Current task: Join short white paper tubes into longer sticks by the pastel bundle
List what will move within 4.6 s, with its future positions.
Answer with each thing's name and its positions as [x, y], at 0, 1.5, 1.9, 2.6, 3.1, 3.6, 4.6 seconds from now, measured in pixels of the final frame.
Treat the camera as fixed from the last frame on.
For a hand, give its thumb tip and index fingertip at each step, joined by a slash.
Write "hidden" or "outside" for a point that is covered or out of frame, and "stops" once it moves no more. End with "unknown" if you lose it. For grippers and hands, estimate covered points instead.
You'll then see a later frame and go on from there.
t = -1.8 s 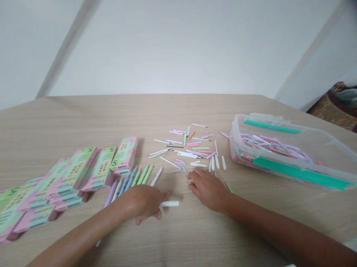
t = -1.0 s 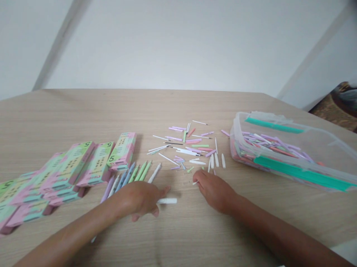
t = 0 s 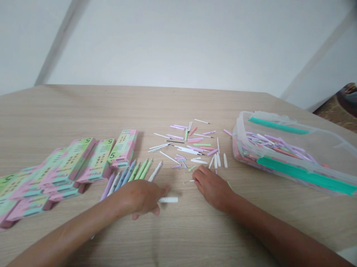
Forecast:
white pen barrel: [168, 200] [169, 201] [168, 200] [168, 199] [168, 196] [168, 188] [170, 191]
short thin white tube: [193, 181] [186, 181] [195, 168] [200, 164] [198, 166] [185, 186] [185, 190]
left hand: [148, 214]/[169, 186] [149, 217]/[170, 186] [148, 215]/[170, 185] [141, 209]/[170, 185] [146, 208]/[169, 186] [156, 199]/[170, 181] [159, 204]/[173, 182]
right hand: [197, 182]/[195, 183] [192, 182]/[189, 184] [196, 170]/[198, 170] [202, 165]/[198, 154] [199, 170]/[192, 160] [191, 191]/[178, 184] [186, 193]/[181, 185]

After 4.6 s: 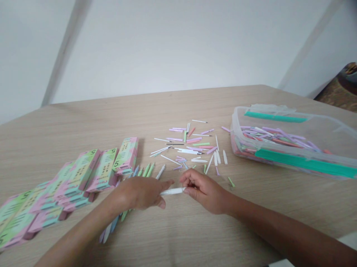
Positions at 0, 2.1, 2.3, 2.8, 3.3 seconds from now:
white pen barrel: [172, 191] [146, 184] [150, 185] [150, 188] [148, 189]
left hand: [162, 205]/[174, 183] [152, 194]/[160, 169] [153, 194]/[161, 166] [154, 198]/[163, 171] [147, 200]/[160, 173]
right hand: [186, 192]/[181, 184] [179, 174]/[176, 166] [224, 150]/[225, 154] [211, 148]/[214, 150] [213, 133]/[216, 130]

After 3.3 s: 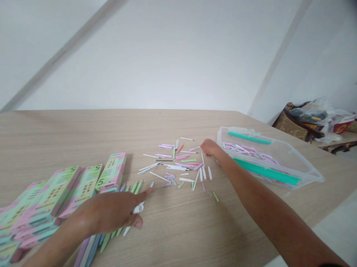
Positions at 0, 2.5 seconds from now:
white pen barrel: [138, 208] [119, 193]
white pen refill: [190, 152] [130, 185]
left hand: [138, 220]/[151, 190] [125, 199]/[131, 180]
right hand: [200, 151]/[202, 148] [214, 171]/[213, 173]

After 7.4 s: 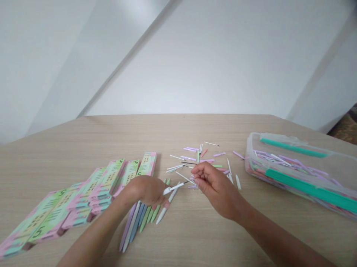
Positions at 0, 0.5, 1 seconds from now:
right hand: [198, 180]/[193, 175] [197, 182]/[191, 173] [192, 190]/[179, 174]

